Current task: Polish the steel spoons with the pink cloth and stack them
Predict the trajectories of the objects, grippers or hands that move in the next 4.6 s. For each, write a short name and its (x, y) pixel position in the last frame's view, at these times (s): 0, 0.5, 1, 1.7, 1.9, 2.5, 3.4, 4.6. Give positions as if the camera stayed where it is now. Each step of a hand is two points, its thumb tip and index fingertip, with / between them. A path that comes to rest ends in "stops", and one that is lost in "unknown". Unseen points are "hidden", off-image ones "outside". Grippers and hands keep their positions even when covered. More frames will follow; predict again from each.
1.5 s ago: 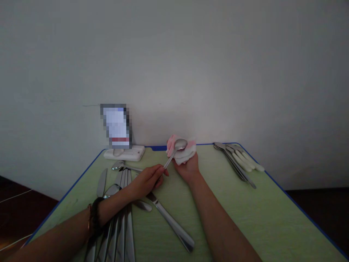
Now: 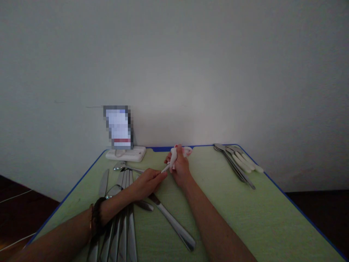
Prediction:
pink and white cloth: (179, 154) (175, 154) (176, 158) (176, 156) (177, 154) (175, 155) (168, 154) (173, 155)
round-bowled steel spoon: (167, 167) (166, 167) (167, 162) (168, 161) (167, 161) (167, 157) (164, 164) (167, 166)
left hand: (167, 172)/(156, 187) (167, 173)/(167, 180) (166, 170)/(168, 179) (166, 169)/(167, 179) (166, 168)/(166, 179) (164, 166)/(164, 177) (164, 167)/(164, 179) (167, 171)/(163, 183)
right hand: (179, 143)/(172, 149) (176, 145)/(169, 150) (186, 146)/(168, 155) (178, 146)/(174, 153) (186, 147)/(183, 152) (179, 152)/(179, 152) (174, 147)/(170, 150) (177, 149)/(175, 149)

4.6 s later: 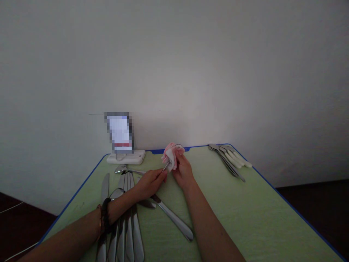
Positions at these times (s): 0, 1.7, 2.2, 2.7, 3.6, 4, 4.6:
pink and white cloth: (172, 156) (170, 158) (172, 158) (173, 158) (173, 166) stops
round-bowled steel spoon: (167, 166) (167, 167) (169, 169) (164, 153) (197, 143) (224, 146) (221, 153)
left hand: (167, 171)/(164, 182) (166, 172)/(160, 187) (166, 173)/(156, 187) (160, 162)/(155, 178) (165, 169)/(159, 181) (167, 172)/(162, 181) (166, 172)/(160, 182)
right hand: (175, 149)/(173, 150) (172, 151)/(171, 158) unknown

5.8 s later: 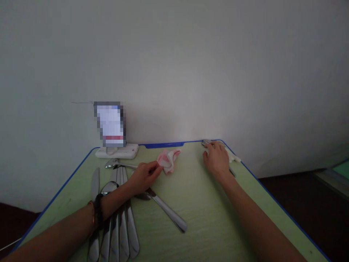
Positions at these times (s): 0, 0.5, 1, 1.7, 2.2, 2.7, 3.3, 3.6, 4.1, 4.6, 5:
pink and white cloth: (168, 161) (168, 160) (170, 156) (173, 153) (173, 154) (176, 155) (185, 148) (186, 148) (185, 148) (186, 148) (176, 150)
round-bowled steel spoon: (208, 146) (219, 156) stops
square-bowled steel spoon: (136, 195) (136, 195) (136, 195) (135, 195) (142, 190) (152, 163) (165, 165) (168, 167) (169, 164) (164, 170) (156, 169)
left hand: (162, 167)/(155, 176) (162, 166)/(156, 175) (158, 163)/(160, 163) (128, 203)/(140, 190) (137, 192)/(144, 189) (159, 168)/(161, 167) (161, 153)/(153, 155) (163, 158)/(157, 157) (158, 158)/(160, 160) (157, 165)/(147, 170) (148, 161)/(136, 169)
right hand: (207, 151)/(205, 146) (175, 155)/(176, 146) (176, 158)/(178, 157) (177, 160)/(179, 158) (175, 160)/(178, 158) (177, 157)/(177, 158) (184, 150)/(185, 156) (185, 150)/(185, 145) (187, 149)/(188, 144) (194, 145)/(193, 140) (179, 153)/(174, 149)

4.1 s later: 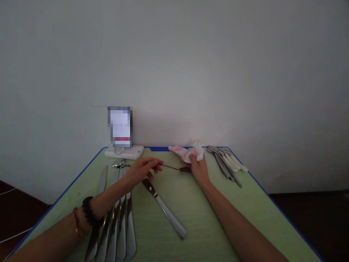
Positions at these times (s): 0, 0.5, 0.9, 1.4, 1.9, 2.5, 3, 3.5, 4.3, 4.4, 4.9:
pink and white cloth: (189, 153) (190, 153) (179, 154) (177, 153) (182, 152) (183, 156) (186, 154) (188, 155) (186, 156) (186, 156) (182, 159)
square-bowled steel spoon: (171, 167) (166, 173) (158, 171) (157, 168) (168, 170) (168, 157) (169, 160) (170, 162) (174, 167) stops
left hand: (161, 161)/(163, 163) (160, 167)/(149, 172) (151, 163)/(140, 170) (152, 162)/(141, 170) (162, 163)/(153, 164) (165, 163)/(167, 157) (165, 167)/(168, 164) (166, 166)/(168, 166) (169, 171)/(169, 177) (169, 173)/(167, 180) (169, 174)/(165, 181)
right hand: (190, 154)/(192, 149) (197, 150)/(197, 145) (182, 157)/(178, 153) (179, 166)/(178, 155) (189, 155)/(187, 160) (192, 150)/(191, 153) (194, 148)/(190, 150) (192, 150)/(190, 154) (185, 152)/(182, 154) (187, 150)/(183, 155) (184, 152)/(181, 159)

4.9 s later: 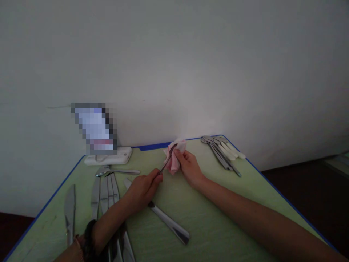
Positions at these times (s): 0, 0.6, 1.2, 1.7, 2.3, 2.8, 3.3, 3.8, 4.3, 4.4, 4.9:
pink and white cloth: (174, 156) (182, 149) (180, 149) (180, 150) (180, 150) (179, 151) (180, 150) (177, 152) (181, 148) (180, 148) (179, 151)
square-bowled steel spoon: (165, 164) (170, 163) (174, 164) (175, 167) (175, 167) (175, 168) (176, 168) (174, 170) (175, 164) (174, 162) (169, 159)
small steel teaspoon: (117, 171) (117, 171) (117, 171) (117, 171) (117, 171) (117, 171) (113, 174) (113, 182) (119, 180) stops
steel table knife: (162, 215) (162, 215) (162, 215) (162, 215) (137, 212) (122, 224) (120, 192) stops
steel table knife: (70, 226) (70, 226) (70, 226) (77, 201) (77, 219) (82, 221) (86, 208) stops
left hand: (161, 176)/(158, 183) (167, 200)/(163, 189) (121, 179)/(118, 168) (127, 198)/(123, 174) (135, 215)/(147, 202) (124, 208)/(123, 180) (145, 194)/(145, 170) (144, 204)/(146, 188) (169, 183)/(169, 181) (167, 183)/(167, 184) (162, 172)/(165, 172)
right hand: (175, 148)/(173, 156) (180, 146)/(178, 146) (178, 146)/(178, 145) (178, 146)/(177, 146) (177, 146)/(176, 145) (176, 147)/(176, 146) (177, 147)/(175, 147) (176, 147)/(175, 147) (182, 142)/(181, 139) (181, 143)/(180, 139) (188, 138)/(177, 139)

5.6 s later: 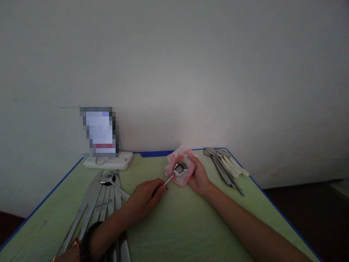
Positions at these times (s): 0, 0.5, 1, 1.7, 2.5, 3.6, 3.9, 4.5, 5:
pink and white cloth: (181, 166) (179, 168) (175, 169) stops
left hand: (165, 186)/(164, 194) (165, 185)/(164, 195) (164, 186)/(162, 196) (165, 188)/(162, 197) (165, 188)/(161, 198) (164, 191)/(171, 178) stops
right hand: (188, 154)/(177, 159) (187, 154)/(174, 162) (172, 167)/(173, 172) (171, 169)/(174, 173) (171, 169)/(174, 174) (175, 161)/(174, 172) stops

